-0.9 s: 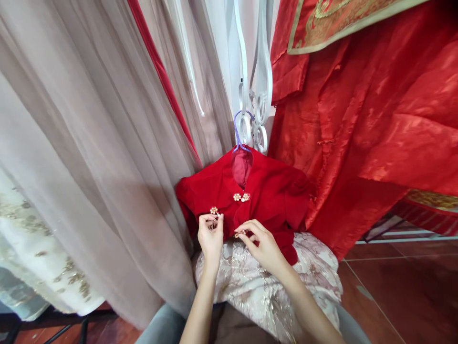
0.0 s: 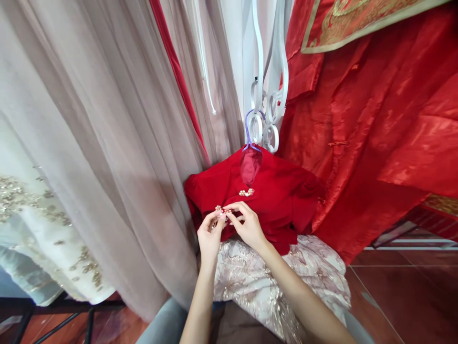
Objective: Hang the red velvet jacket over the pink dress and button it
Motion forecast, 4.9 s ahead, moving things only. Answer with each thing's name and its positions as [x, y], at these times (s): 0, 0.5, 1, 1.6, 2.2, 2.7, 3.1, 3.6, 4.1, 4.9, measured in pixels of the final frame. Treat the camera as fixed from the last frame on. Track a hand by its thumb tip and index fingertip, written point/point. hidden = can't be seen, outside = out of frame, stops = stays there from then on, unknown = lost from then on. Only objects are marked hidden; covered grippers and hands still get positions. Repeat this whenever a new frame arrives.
left hand: [226, 215]/[222, 213] [226, 217]/[223, 212] [227, 217]/[224, 212] [235, 234]/[235, 233] [232, 238]/[230, 227] [230, 238]/[208, 227] [214, 235]/[196, 225] [218, 235]/[200, 224] [224, 236]/[224, 235] [226, 238]/[224, 233]
right hand: [229, 213]/[224, 210] [230, 214]/[225, 214] [229, 213]/[226, 205] [248, 237]/[241, 227] [246, 237]/[248, 234] [246, 236]/[247, 233] [247, 236]/[245, 233] [245, 245]/[238, 243] [230, 237]/[226, 235] [228, 233]/[223, 231]

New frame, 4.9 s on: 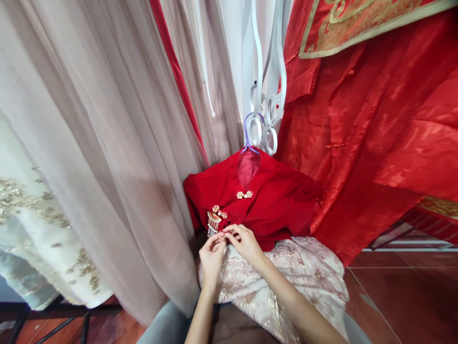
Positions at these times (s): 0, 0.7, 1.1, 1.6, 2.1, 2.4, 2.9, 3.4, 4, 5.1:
red velvet jacket: [250, 201] [250, 201] [251, 200] [251, 201] [251, 200] [251, 200] [251, 200] [253, 201] [257, 201] [261, 196]
left hand: [225, 240]/[223, 235] [201, 238]/[197, 232] [218, 235]/[220, 234] [226, 240]/[225, 240] [226, 234]/[224, 232] [221, 217]/[221, 214] [224, 213]/[224, 210] [242, 202]/[242, 199] [249, 197]/[249, 201] [211, 192]/[222, 175]
right hand: [227, 235]/[222, 233] [282, 223]/[281, 211] [273, 224]/[272, 222] [232, 241]/[230, 237] [233, 242]/[234, 240] [238, 255]/[238, 251] [236, 256]/[236, 253] [253, 259]/[254, 255] [256, 258]/[257, 255] [233, 209]/[243, 191]

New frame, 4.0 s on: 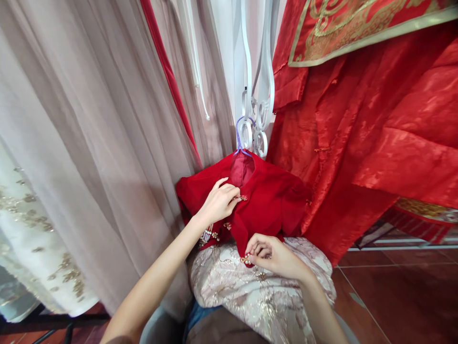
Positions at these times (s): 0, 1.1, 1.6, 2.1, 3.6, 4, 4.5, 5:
red velvet jacket: [248, 203] [252, 197] [244, 180] [238, 187] [192, 237] stops
pink brocade dress: [260, 287] [260, 287] [260, 287] [253, 263] [257, 270] stops
left hand: [240, 199]/[241, 202] [203, 194]/[214, 177] [174, 196]/[181, 176] [199, 200]/[203, 199] [190, 195]/[193, 195] [212, 174]/[212, 179] [207, 172]/[206, 176] [209, 176]/[210, 179]
right hand: [247, 259]/[248, 256] [224, 210]/[235, 193] [275, 184]/[290, 175] [278, 178]/[284, 183] [314, 193]/[313, 195] [314, 187]/[311, 189] [320, 189]/[318, 190] [279, 177]/[277, 177]

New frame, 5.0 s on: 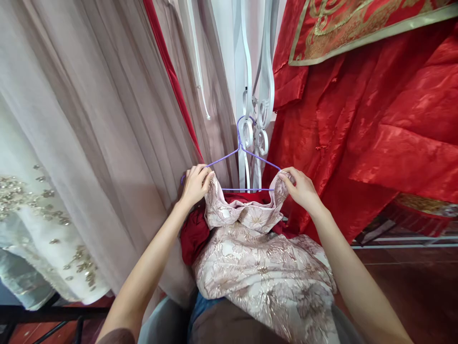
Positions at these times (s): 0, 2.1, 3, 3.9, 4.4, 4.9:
red velvet jacket: [195, 233] [193, 232] [246, 184] [249, 180] stops
left hand: [211, 174]/[212, 176] [207, 199]/[207, 196] unknown
right hand: [279, 174]/[277, 174] [282, 191]/[283, 194] [282, 167]/[281, 172] [262, 185]/[263, 190] [258, 186]/[261, 191] [251, 187]/[254, 194]

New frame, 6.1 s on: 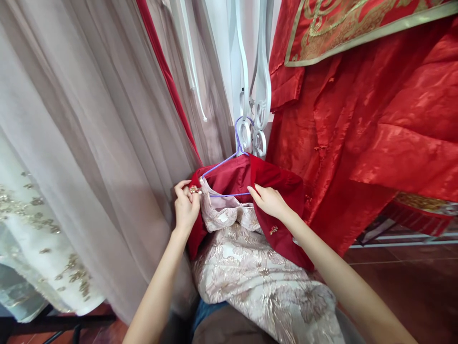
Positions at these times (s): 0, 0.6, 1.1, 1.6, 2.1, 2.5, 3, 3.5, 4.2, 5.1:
red velvet jacket: [249, 183] [251, 187] [249, 190] [245, 191] [244, 191] [249, 191] [244, 193] [244, 193] [244, 193] [244, 202]
left hand: [196, 193]/[191, 183] [237, 207]/[230, 194] [230, 212]/[228, 193] [219, 213]/[223, 208] [236, 210]/[226, 201] [235, 209]/[229, 208] [236, 206]/[235, 204] [241, 207]/[239, 205] [238, 204]/[241, 209] [238, 236]/[239, 241]
right hand: [250, 189]/[254, 197] [251, 206]/[253, 204] [248, 215]/[244, 209] [247, 206]/[243, 204] [240, 207]/[238, 204] [254, 208]/[253, 208] [244, 205]/[240, 202] [244, 203]/[238, 199] [246, 202]/[239, 199] [243, 233]/[250, 229]

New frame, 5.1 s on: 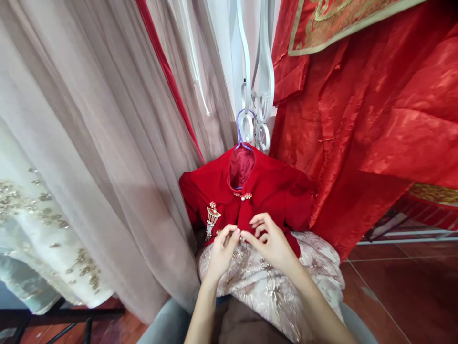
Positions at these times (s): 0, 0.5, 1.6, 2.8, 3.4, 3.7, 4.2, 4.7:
left hand: [242, 232]/[243, 237] [217, 216]/[209, 214] [218, 215]/[217, 210] [226, 235]/[220, 240] [221, 235]/[223, 234] [227, 237]/[223, 233] [228, 237]/[226, 234] [203, 228]/[200, 228]
right hand: [246, 230]/[253, 225] [242, 235]/[239, 225] [222, 212]/[218, 208] [238, 239]/[235, 241] [229, 233]/[223, 223] [229, 232]/[223, 224] [231, 233]/[225, 224] [266, 220]/[268, 210]

